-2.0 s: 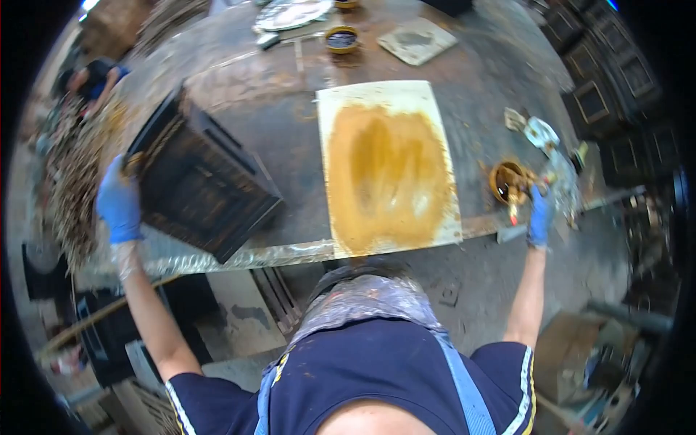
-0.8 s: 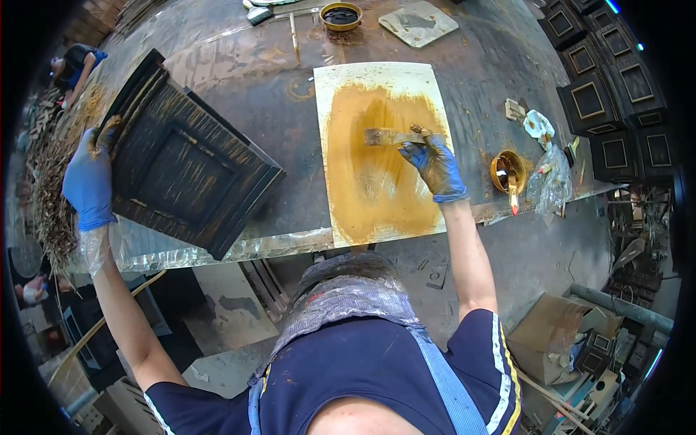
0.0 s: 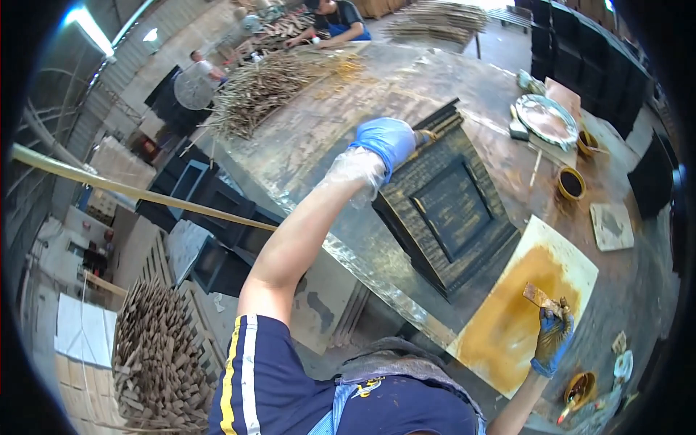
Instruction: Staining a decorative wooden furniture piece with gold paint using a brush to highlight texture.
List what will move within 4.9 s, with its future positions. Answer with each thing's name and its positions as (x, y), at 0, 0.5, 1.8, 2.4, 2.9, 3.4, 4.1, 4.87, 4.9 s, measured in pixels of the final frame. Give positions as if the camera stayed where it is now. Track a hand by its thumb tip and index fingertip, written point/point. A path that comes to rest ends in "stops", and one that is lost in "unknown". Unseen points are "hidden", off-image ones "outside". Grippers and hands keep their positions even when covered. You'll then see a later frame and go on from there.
black wooden planter box with gold trim: (448, 204) (453, 201) (451, 192) (447, 193) (447, 195) (441, 188) (439, 191) (429, 192) (429, 192)
flat wooden-handled paintbrush: (544, 300) (518, 233) (489, 194) (478, 203) (477, 216) (467, 227) (470, 227) (466, 206) (468, 205)
left hand: (423, 139)/(396, 138) (446, 138)/(443, 152) (429, 145)/(429, 156) (427, 142)/(428, 155) (425, 141)/(429, 153) (418, 139)/(425, 148) (409, 137)/(416, 146) (402, 138)/(413, 138) (401, 138)/(412, 138)
right hand: (569, 311)/(564, 298) (558, 260)/(546, 242) (528, 213)/(517, 200) (521, 221)/(511, 208) (520, 235)/(510, 221) (510, 240)/(499, 228) (511, 235)/(499, 224) (504, 182)/(492, 181) (503, 181)/(492, 181)

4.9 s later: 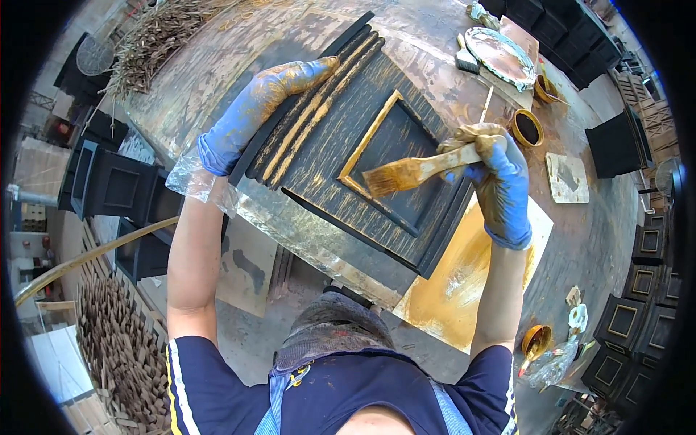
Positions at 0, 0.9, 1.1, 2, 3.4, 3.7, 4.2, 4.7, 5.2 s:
black wooden planter box with gold trim: (361, 147) (364, 149) (362, 143) (357, 147) (380, 160) (382, 161) (370, 151) (378, 156) (400, 163)
flat wooden-handled paintbrush: (421, 167) (435, 184) (434, 199) (443, 211) (546, 348) (544, 342) (545, 345) (542, 348) (547, 306)
left hand: (314, 67)/(333, 65) (292, 69)/(318, 63) (288, 67)/(312, 63) (265, 71)/(290, 63) (293, 56)/(306, 52) (308, 59)/(316, 51) (288, 53)/(301, 49) (303, 60)/(313, 53) (321, 67)/(330, 65)
right hand: (480, 139)/(458, 133) (488, 153)/(472, 146) (486, 163)/(472, 157) (486, 186)/(475, 179) (556, 350)/(555, 350) (547, 341)/(550, 340) (548, 347)/(548, 346) (542, 356)/(543, 353) (544, 330)/(545, 318)

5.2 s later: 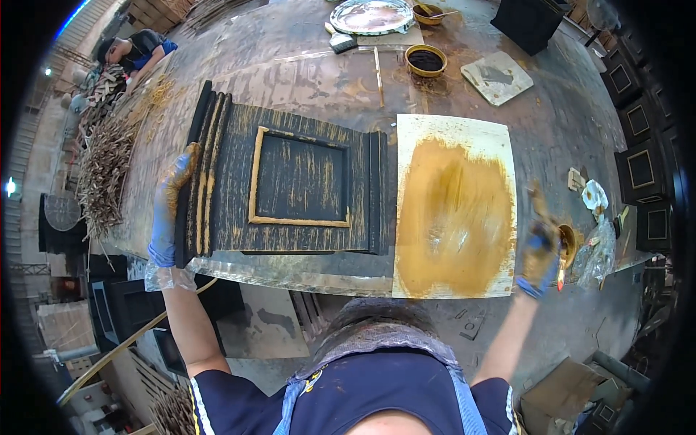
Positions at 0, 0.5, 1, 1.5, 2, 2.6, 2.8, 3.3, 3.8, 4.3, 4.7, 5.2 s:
black wooden planter box with gold trim: (283, 179) (268, 177) (260, 170) (265, 173) (269, 179) (274, 184) (274, 185) (278, 188) (279, 184) (284, 184) (281, 186) (277, 186)
flat wooden-handled paintbrush: (541, 209) (333, 131) (293, 106) (296, 102) (311, 115) (334, 119) (341, 113) (353, 126) (382, 155) (386, 165) (390, 179) (379, 198)
left hand: (178, 161)/(194, 149) (179, 161)/(195, 153) (185, 157)/(196, 162) (183, 165)/(191, 164) (177, 174)/(186, 170) (170, 182)/(179, 173) (170, 187)/(177, 175) (168, 189)/(173, 176) (168, 185)/(176, 169) (168, 178)/(179, 163) (168, 175)/(176, 161) (162, 181)/(170, 161)
right hand: (551, 234)/(547, 221) (376, 87)/(352, 92) (308, 54)/(294, 68) (315, 48)/(302, 61) (329, 60)/(317, 72) (359, 67)/(344, 75) (365, 69)/(351, 76) (383, 81)/(368, 88) (430, 141)/(426, 134) (431, 158)/(435, 149) (437, 171)/(441, 161) (424, 192)/(425, 182)

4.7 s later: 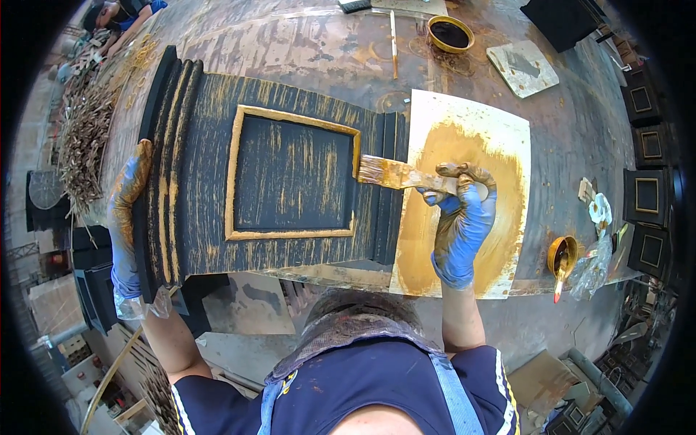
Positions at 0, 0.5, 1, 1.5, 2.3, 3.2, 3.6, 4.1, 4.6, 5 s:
black wooden planter box with gold trim: (272, 174) (265, 172) (265, 169) (274, 166) (277, 172) (275, 174) (257, 171) (217, 163) (271, 161) (247, 188)
flat wooden-handled paintbrush: (409, 177) (393, 199) (400, 220) (416, 226) (406, 173) (408, 151) (409, 162) (441, 233) (491, 263) (505, 270)
left hand: (129, 170)/(141, 147) (124, 177)/(134, 148) (128, 168)/(137, 138) (132, 157)/(149, 136) (135, 165)/(152, 141) (133, 168)/(150, 146) (128, 169)/(134, 147) (121, 167)/(126, 155) (151, 152)/(168, 147) (231, 137)/(211, 135)
right hand: (468, 178)/(473, 166) (449, 200)/(450, 186) (457, 226)/(461, 214) (472, 228)/(482, 216) (463, 170)/(467, 157) (469, 142)/(471, 128) (469, 160)/(467, 150) (484, 239)/(485, 230) (534, 274)/(534, 260) (544, 281)/(544, 268)

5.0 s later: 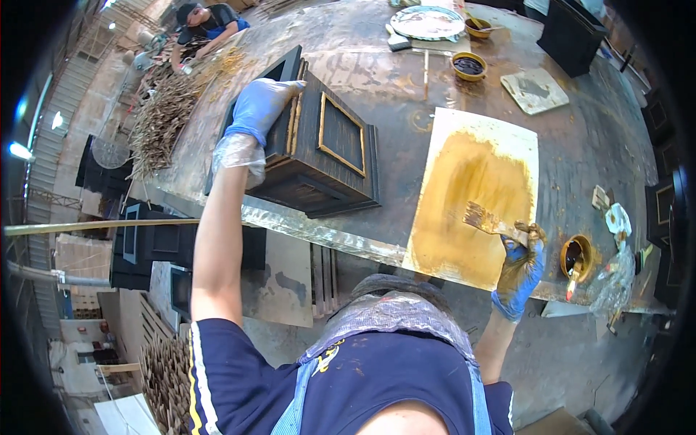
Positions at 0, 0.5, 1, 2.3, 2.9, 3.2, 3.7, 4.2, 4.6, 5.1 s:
black wooden planter box with gold trim: (304, 147) (332, 143) (332, 143) (301, 152) (325, 151) (337, 150) (347, 145) (344, 146) stops
flat wooden-handled paintbrush: (496, 225) (522, 237) (593, 260) (581, 254) (580, 261) (582, 272) (582, 259) (398, 125) (398, 129) (383, 127)
left hand: (305, 90)/(293, 93) (339, 106)/(325, 110) (286, 177)/(284, 139) (228, 110)/(230, 104) (246, 110)/(251, 107) (254, 108)/(265, 105) (276, 113)/(283, 110) (288, 110)/(300, 106) (287, 110)/(298, 105) (281, 110)/(291, 106)
right hand: (537, 236)/(535, 225) (555, 253)/(552, 240) (603, 279)/(605, 266) (585, 260)/(584, 254) (584, 266)/(585, 259) (588, 280)/(589, 277) (592, 283)/(588, 268) (443, 141)/(435, 127) (440, 145)/(433, 132) (425, 146)/(418, 132)

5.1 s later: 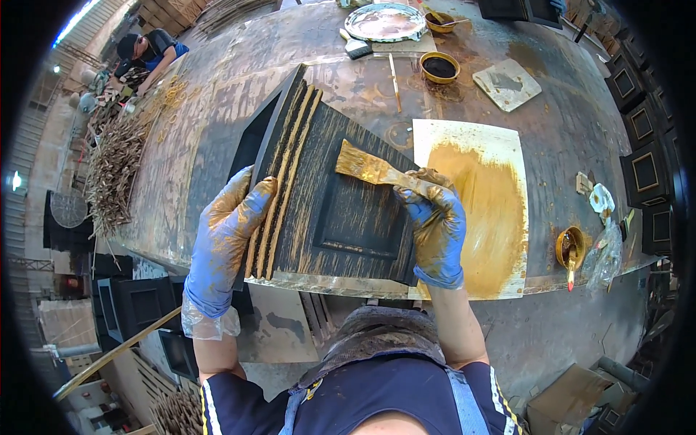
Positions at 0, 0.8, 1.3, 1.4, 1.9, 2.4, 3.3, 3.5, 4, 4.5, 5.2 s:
black wooden planter box with gold trim: (328, 194) (330, 200) (324, 200) (325, 200) (321, 204) (318, 206) (287, 203) (286, 204) (292, 203) (296, 203) (304, 200)
flat wooden-handled paintbrush: (385, 173) (384, 202) (373, 223) (380, 229) (378, 238) (384, 230) (335, 191) (337, 209) (366, 205) (374, 209) (398, 204)
left hand: (265, 185)/(272, 169) (263, 183)/(269, 170) (264, 183)/(276, 166) (264, 183)/(275, 166) (263, 182)/(277, 167) (248, 178)/(262, 163) (220, 179)/(236, 168) (214, 182)/(233, 169) (211, 181)/(227, 169) (202, 185)/(218, 170) (192, 191)/(208, 173)
right hand: (438, 191)/(426, 174) (440, 216)/(433, 199) (438, 240)/(433, 220) (435, 244)/(431, 223) (441, 253)/(438, 230) (444, 233)/(438, 213) (368, 141)/(354, 133) (366, 159)/(354, 150) (400, 155)/(388, 147) (403, 166)/(391, 161) (425, 171)/(413, 162)

